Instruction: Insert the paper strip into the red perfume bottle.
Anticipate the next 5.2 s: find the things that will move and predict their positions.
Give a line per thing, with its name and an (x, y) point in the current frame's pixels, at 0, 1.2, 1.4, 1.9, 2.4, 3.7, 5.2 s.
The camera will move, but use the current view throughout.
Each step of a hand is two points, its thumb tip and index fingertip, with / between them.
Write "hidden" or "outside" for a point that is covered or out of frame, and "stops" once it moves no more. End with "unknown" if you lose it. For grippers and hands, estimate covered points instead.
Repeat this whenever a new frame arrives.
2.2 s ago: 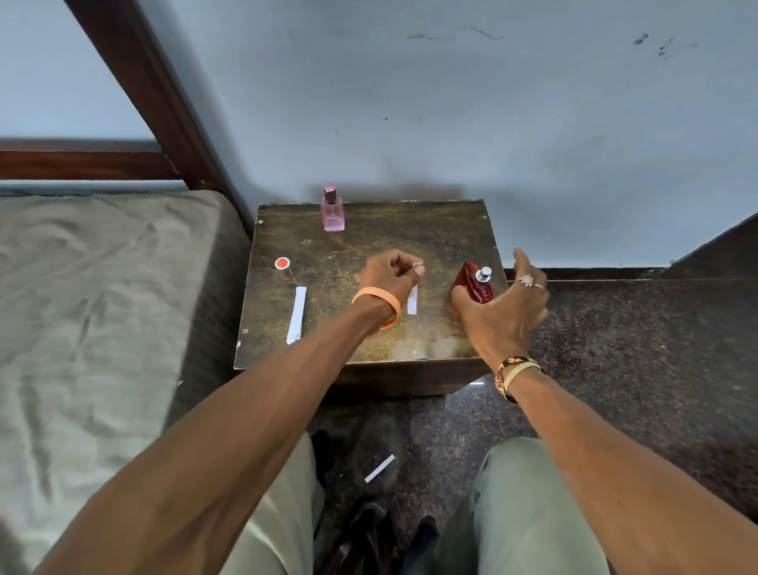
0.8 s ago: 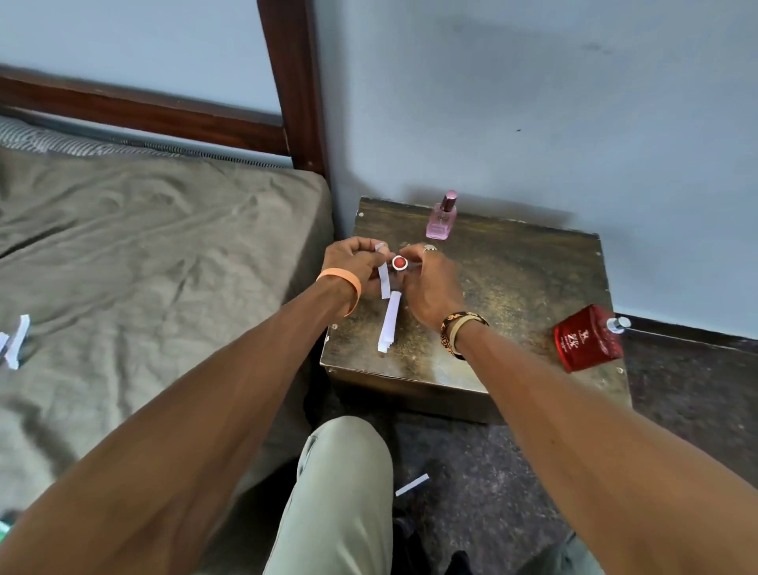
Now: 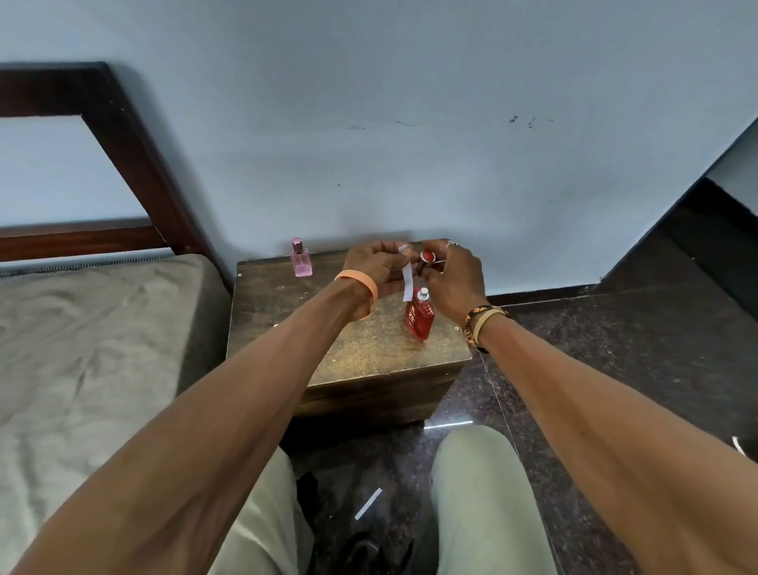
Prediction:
silver cap with red top: (428, 256) (427, 290) (427, 290) hidden hidden hidden hidden
white paper strip: (407, 281) (414, 311) (412, 311) (384, 309) (348, 314) (370, 263) (354, 292)
left hand: (411, 256)/(410, 253) (415, 291)/(415, 287) (415, 291)/(415, 286) (399, 286)/(391, 277) (364, 300)/(350, 275) (314, 287)/(315, 292) (324, 275)/(326, 280)
right hand: (429, 272)/(420, 248) (430, 299)/(424, 278) (430, 298)/(425, 274) (395, 273)/(397, 272) (359, 286)/(362, 294) (368, 277)/(365, 286) (372, 270)/(370, 281)

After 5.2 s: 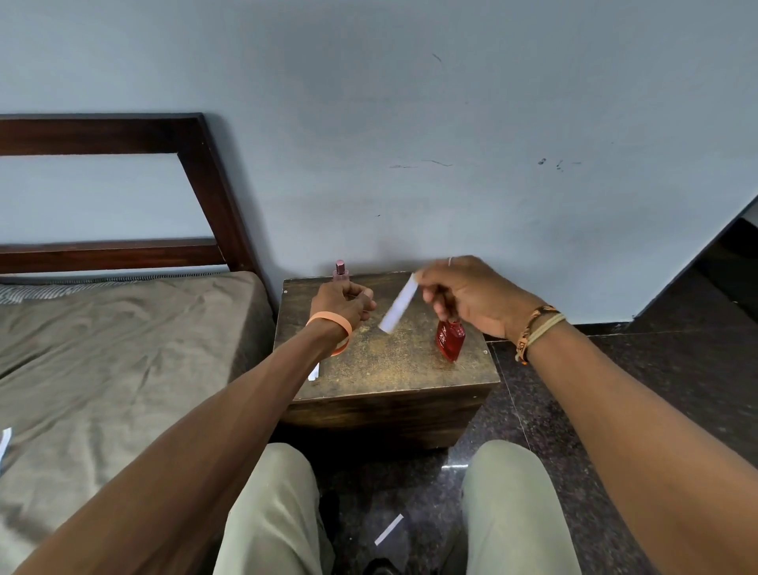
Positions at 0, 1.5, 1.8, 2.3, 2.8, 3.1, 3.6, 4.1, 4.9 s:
white paper strip: (399, 303) (400, 318) (415, 315) (413, 314) (418, 287) (424, 275) (425, 291) (422, 295) (430, 285)
left hand: (369, 291)/(371, 295) (372, 291)/(372, 293) (410, 298)/(405, 296) (416, 308)/(413, 299) (416, 291)/(414, 281) (422, 277)/(419, 270) (424, 287)/(423, 282) (416, 290)/(420, 287) (424, 290)/(423, 284)
right hand: (416, 285)/(413, 295) (418, 297)/(415, 304) (421, 293)/(424, 307) (420, 294)/(422, 298) (419, 281)/(420, 288) (425, 272)/(427, 279) (426, 286)/(431, 295) (425, 291)/(428, 299) (470, 294)/(462, 289)

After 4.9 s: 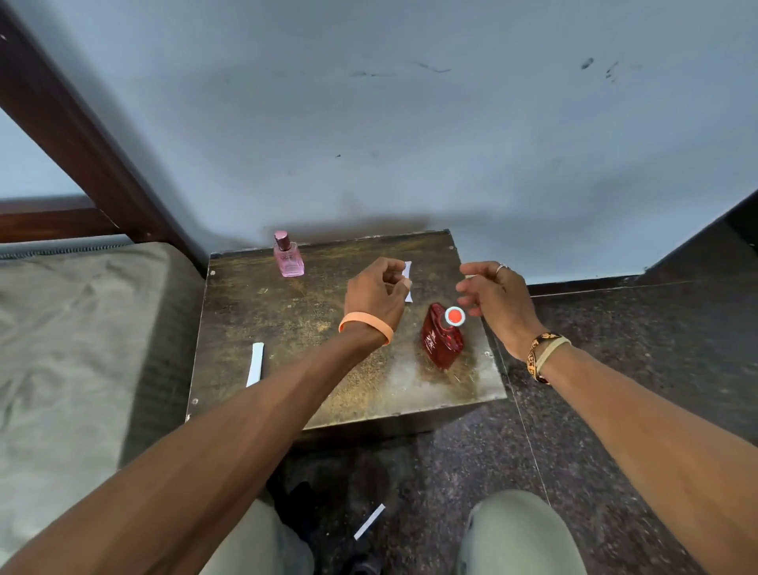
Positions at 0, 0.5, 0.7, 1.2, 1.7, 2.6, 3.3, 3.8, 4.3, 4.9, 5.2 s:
left hand: (404, 278)/(404, 267) (478, 315)/(459, 291) (469, 321)/(457, 311) (451, 326)/(459, 300) (449, 323)/(454, 308) (454, 319)/(457, 302) (468, 325)/(454, 300) (455, 318)/(445, 316) (457, 323)/(453, 307) (451, 322)/(443, 318) (457, 323)/(447, 311)
right hand: (473, 283)/(461, 274) (417, 372)/(446, 323) (431, 354)/(441, 336) (444, 349)/(447, 333) (446, 354)/(450, 339) (445, 352)/(453, 334) (443, 354)/(445, 334) (441, 355)/(444, 329) (443, 357)/(449, 335) (439, 354)/(444, 332) (438, 353)/(440, 326)

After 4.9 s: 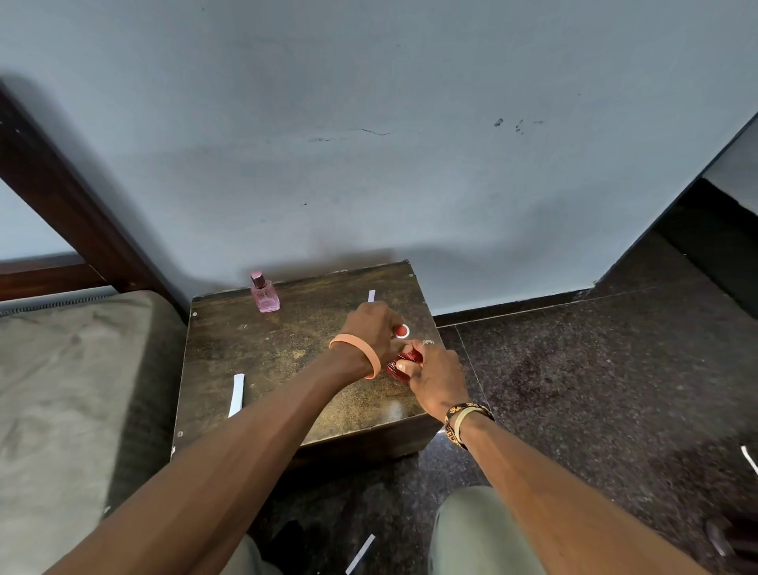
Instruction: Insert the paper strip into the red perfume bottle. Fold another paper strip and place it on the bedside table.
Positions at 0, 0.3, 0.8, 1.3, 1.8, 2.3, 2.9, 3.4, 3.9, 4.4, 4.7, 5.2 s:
red perfume bottle: (404, 364) (403, 364) (402, 364) (401, 365) (397, 357) (398, 337) (378, 283) (370, 285) stops
silver cap with red top: (402, 332) (401, 331) (401, 332) (399, 333) (399, 335) (405, 311) (377, 258) (370, 260) stops
left hand: (405, 336)/(399, 334) (409, 336)/(402, 327) (409, 339)/(403, 327) (404, 339)/(400, 329) (378, 361)/(384, 322) (379, 330)/(381, 310) (353, 299)/(360, 272) (345, 303)/(355, 273) (349, 307)/(347, 274) (342, 315)/(340, 288) (331, 348)/(332, 328) (245, 420)/(249, 410)
right hand: (400, 366)/(403, 347) (399, 364)/(400, 342) (402, 365)/(407, 343) (399, 367)/(401, 344) (398, 365)/(402, 342) (408, 347)/(411, 320) (390, 285)/(387, 265) (383, 287)/(379, 268) (385, 291)/(380, 269) (398, 305)/(410, 272) (399, 333)/(411, 295) (282, 407)/(285, 387)

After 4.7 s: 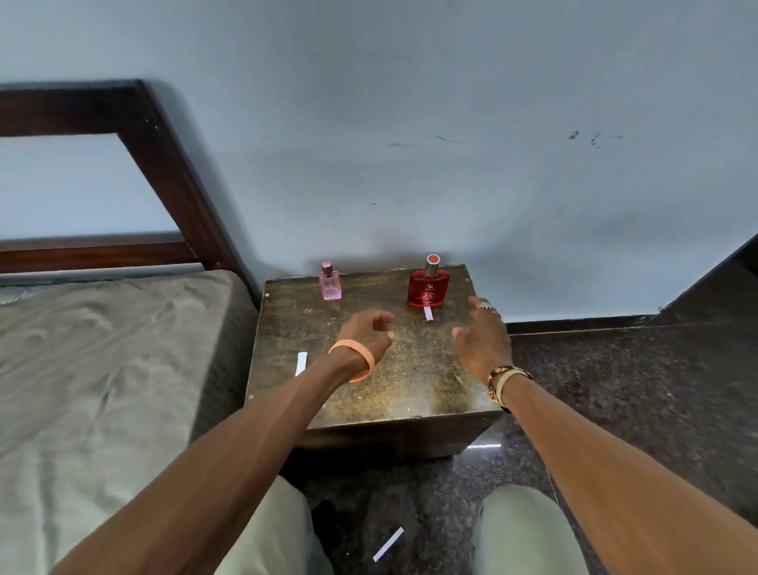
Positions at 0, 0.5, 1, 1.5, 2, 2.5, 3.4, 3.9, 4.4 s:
stack of white paper strips: (301, 364) (301, 364) (301, 364) (301, 364) (315, 377) (376, 374) (416, 398) (417, 405) (397, 383)
left hand: (391, 338)/(393, 320) (316, 390)/(319, 382) (259, 396)/(258, 388) (289, 390)/(287, 379) (311, 395)/(300, 376) (355, 356)/(346, 343) (402, 363)/(400, 359) (396, 366)/(392, 363) (380, 369)/(380, 354)
right hand: (456, 331)/(471, 296) (352, 381)/(354, 364) (281, 406)/(284, 394) (291, 393)/(284, 399) (306, 374)/(306, 383) (374, 368)/(371, 382) (398, 372)/(414, 381) (398, 373)/(408, 374) (395, 374)/(397, 390)

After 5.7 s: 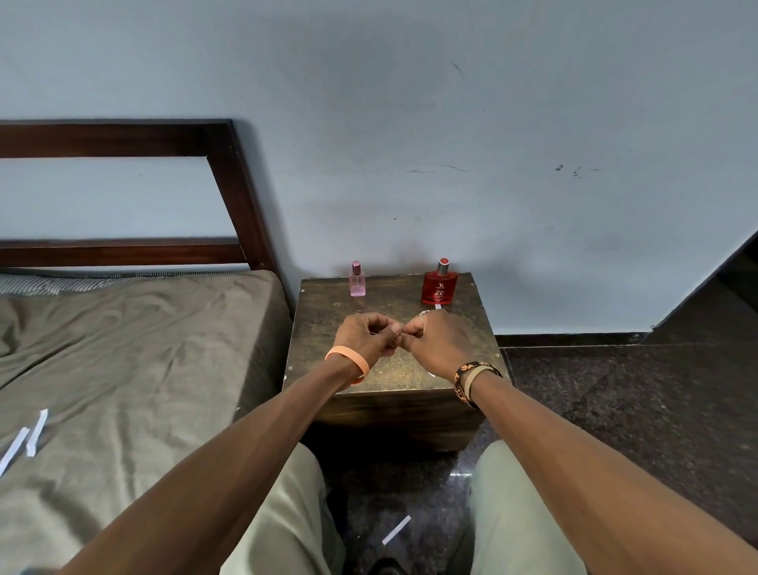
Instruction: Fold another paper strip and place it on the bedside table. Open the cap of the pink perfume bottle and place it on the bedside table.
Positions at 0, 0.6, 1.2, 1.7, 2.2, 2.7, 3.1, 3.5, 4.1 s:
stack of white paper strips: (403, 337) (383, 358) (315, 358) (324, 348) stops
white paper strip: hidden hidden (355, 358) (383, 353) (401, 355) stops
left hand: (397, 328)/(399, 329) (364, 341)/(367, 345) (319, 340)/(324, 342) (363, 339)/(365, 337) (390, 348)/(392, 344) (393, 347)/(394, 344) (393, 347)/(395, 344) (375, 327)/(376, 323) (360, 286)/(354, 271)
right hand: (392, 335)/(402, 349) (381, 327)/(381, 335) (352, 339)/(353, 344) (382, 342)/(382, 341) (399, 343)/(398, 340) (400, 346)/(401, 341) (399, 348)/(399, 342) (405, 337)/(405, 330) (363, 291)/(360, 275)

